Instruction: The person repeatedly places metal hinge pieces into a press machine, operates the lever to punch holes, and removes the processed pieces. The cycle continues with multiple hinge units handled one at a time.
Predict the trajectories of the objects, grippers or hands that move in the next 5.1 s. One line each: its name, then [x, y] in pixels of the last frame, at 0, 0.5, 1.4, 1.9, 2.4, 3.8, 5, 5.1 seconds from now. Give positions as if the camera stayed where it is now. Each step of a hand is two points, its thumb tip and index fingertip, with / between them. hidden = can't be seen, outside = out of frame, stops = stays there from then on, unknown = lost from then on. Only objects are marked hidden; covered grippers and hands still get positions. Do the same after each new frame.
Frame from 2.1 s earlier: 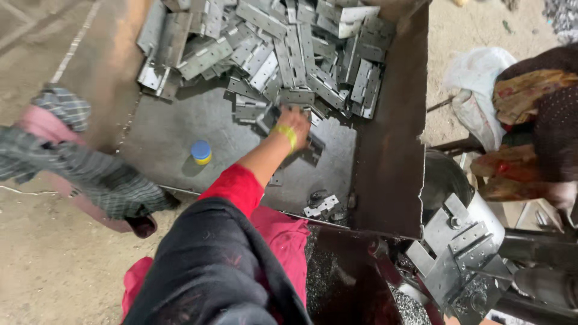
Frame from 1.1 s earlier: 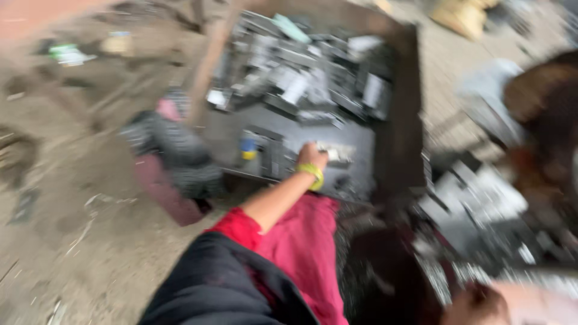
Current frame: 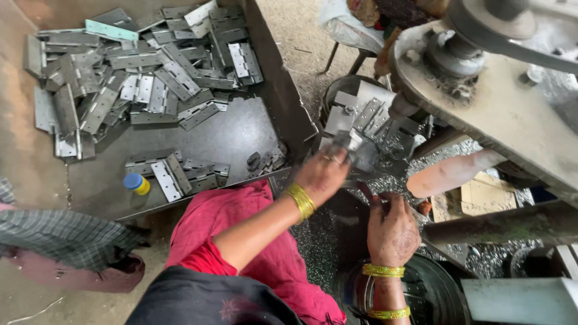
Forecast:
press lever handle: [368, 195] [370, 197] [374, 207] [373, 219] [370, 217] [363, 235] [375, 209] [375, 209]
steel hinge: [352, 149] [362, 156] [362, 148] [361, 143] [363, 132] [377, 116] [383, 150] [395, 137]
left hand: [339, 168]/[344, 159] [356, 179]/[355, 164] [353, 174]/[356, 160] [349, 173]/[347, 168] [351, 129]/[346, 129] [368, 132]/[363, 117] [376, 161]/[385, 151] [389, 150]/[394, 139]
right hand: [376, 200]/[385, 199] [372, 200]/[382, 196] [369, 218]/[385, 221] [366, 226]/[381, 228] [362, 229]/[377, 231] [356, 239]/[368, 241] [389, 195]/[415, 191] [390, 195]/[414, 192]

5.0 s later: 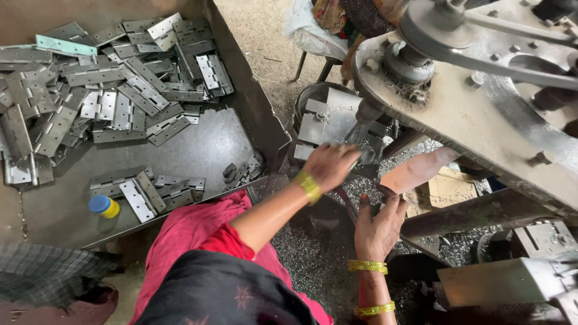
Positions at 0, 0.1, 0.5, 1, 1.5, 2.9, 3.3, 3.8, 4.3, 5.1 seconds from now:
press lever handle: [350, 209] [350, 209] [348, 207] [342, 235] [342, 235] [342, 223] [342, 227] [349, 205] stops
steel hinge: [354, 153] [364, 141] [335, 159] [340, 142] [337, 144] [345, 118] stops
steel hinge: [143, 196] [143, 196] [143, 196] [143, 196] [143, 196] [143, 196] [143, 196] [153, 192] [179, 177] [299, 138]
left hand: [349, 164]/[356, 154] [361, 152]/[364, 142] [328, 172]/[328, 160] [337, 163]/[333, 157] [333, 173]/[329, 171] [338, 142]/[336, 134] [334, 148]/[335, 135] [172, 189]/[149, 184] [188, 175]/[185, 166] [305, 151]/[310, 145]
right hand: [363, 196]/[387, 190] [364, 196]/[386, 191] [356, 203]/[373, 196] [338, 242]/[353, 236] [339, 241]/[351, 240] [339, 240]/[347, 243] [347, 241]/[357, 240] [398, 188]/[412, 180] [373, 183]/[384, 181] [359, 196]/[372, 189]

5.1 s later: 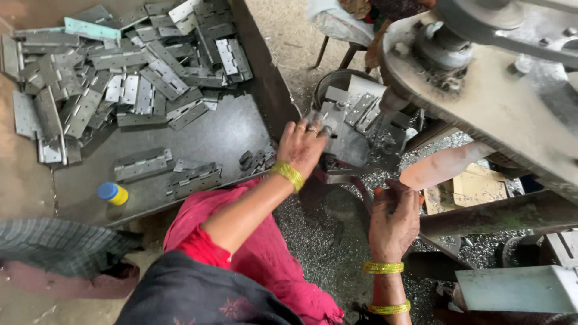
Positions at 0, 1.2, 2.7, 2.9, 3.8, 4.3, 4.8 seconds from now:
press lever handle: [366, 197] [361, 219] [356, 224] [358, 213] [353, 217] [361, 199] [361, 199]
steel hinge: [318, 126] [351, 139] [353, 127] [361, 119] [360, 109] [347, 127] [370, 138]
left hand: [323, 141]/[328, 134] [347, 167]/[345, 162] [344, 153]/[343, 154] [350, 143]/[347, 144] [343, 124]/[345, 113] [331, 156]/[333, 140] [358, 141]/[362, 135]
right hand: [378, 190]/[392, 183] [356, 228]/[371, 223] [351, 232]/[361, 233] [352, 227]/[359, 229] [345, 232]/[354, 234] [356, 200]/[380, 191] [365, 196]/[388, 186]

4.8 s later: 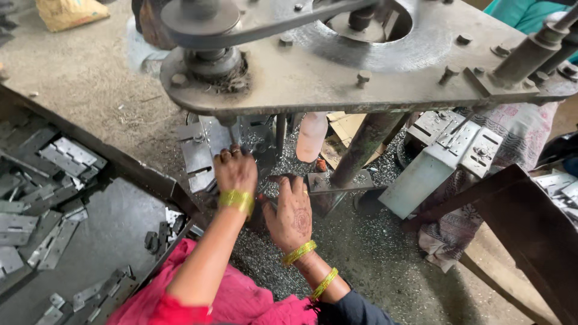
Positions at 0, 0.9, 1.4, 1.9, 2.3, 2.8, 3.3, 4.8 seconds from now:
press lever handle: [269, 204] [291, 217] [290, 221] [292, 219] [292, 221] [293, 213] [299, 214] [266, 200]
steel hinge: [237, 152] [227, 159] [223, 158] [224, 148] [226, 139] [224, 133] [211, 133] [188, 140]
steel hinge: [45, 312] [45, 312] [45, 312] [45, 312] [45, 312] [45, 312] [45, 312] [187, 190]
left hand: [239, 156]/[239, 148] [243, 174]/[237, 165] [242, 179]/[237, 169] [240, 164]/[241, 167] [239, 156]/[241, 161] [237, 151]/[233, 147] [237, 150]/[231, 138] [212, 190]/[209, 181]
right hand: [265, 200]/[276, 180] [289, 234]/[297, 223] [290, 237]/[296, 233] [291, 231]/[301, 227] [290, 234]/[300, 229] [287, 225]/[302, 217] [299, 228]/[307, 224] [271, 191]/[281, 175]

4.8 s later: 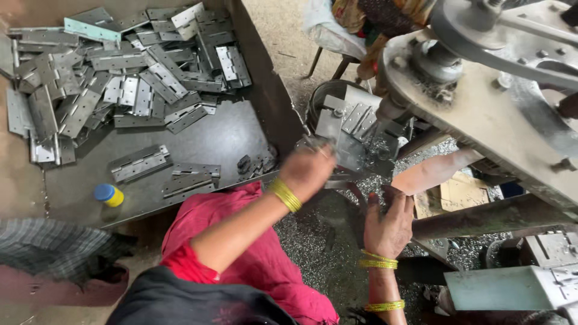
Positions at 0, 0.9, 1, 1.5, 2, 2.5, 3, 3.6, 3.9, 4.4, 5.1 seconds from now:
press lever handle: [360, 199] [357, 196] [357, 204] [356, 219] [352, 222] [346, 234] [349, 231] [345, 232] [354, 205] stops
steel hinge: [318, 147] [349, 145] [349, 144] [349, 142] [352, 132] [356, 121] [360, 118] [357, 113] [351, 133] [362, 144] [346, 152]
left hand: [322, 160]/[323, 151] [345, 164]/[346, 149] [348, 162]/[346, 148] [344, 169]/[342, 161] [348, 156]/[345, 143] [348, 147]/[348, 131] [353, 133]/[349, 120] [351, 134]/[352, 120] [338, 160]/[339, 142] [353, 147]/[353, 143] [332, 168]/[332, 154]
right hand: [371, 195]/[389, 189] [361, 206]/[379, 201] [356, 217]/[373, 215] [349, 229]/[358, 234] [347, 230]/[357, 237] [341, 237]/[351, 243] [341, 237]/[354, 240] [337, 241]/[347, 245] [357, 213]/[376, 205] [362, 207]/[374, 202] [361, 207]/[369, 207]

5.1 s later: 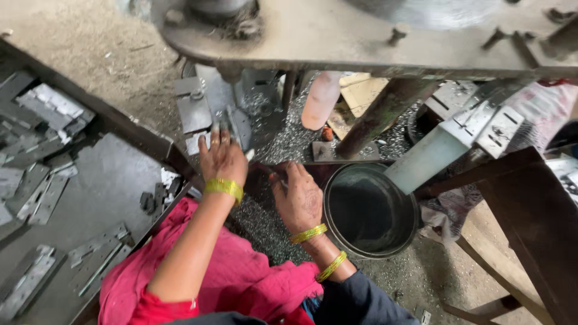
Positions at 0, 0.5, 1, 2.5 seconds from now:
press lever handle: [275, 174] [277, 173] [286, 176] [286, 196]
steel hinge: [233, 129] [239, 124] [228, 106] [222, 86]
left hand: [239, 147]/[231, 133] [238, 145]/[232, 131] [248, 142]/[233, 126] [219, 114]/[212, 98]
right hand: [274, 176]/[282, 170] [280, 181]/[290, 173] [284, 195]/[297, 188] [279, 204]/[294, 196]

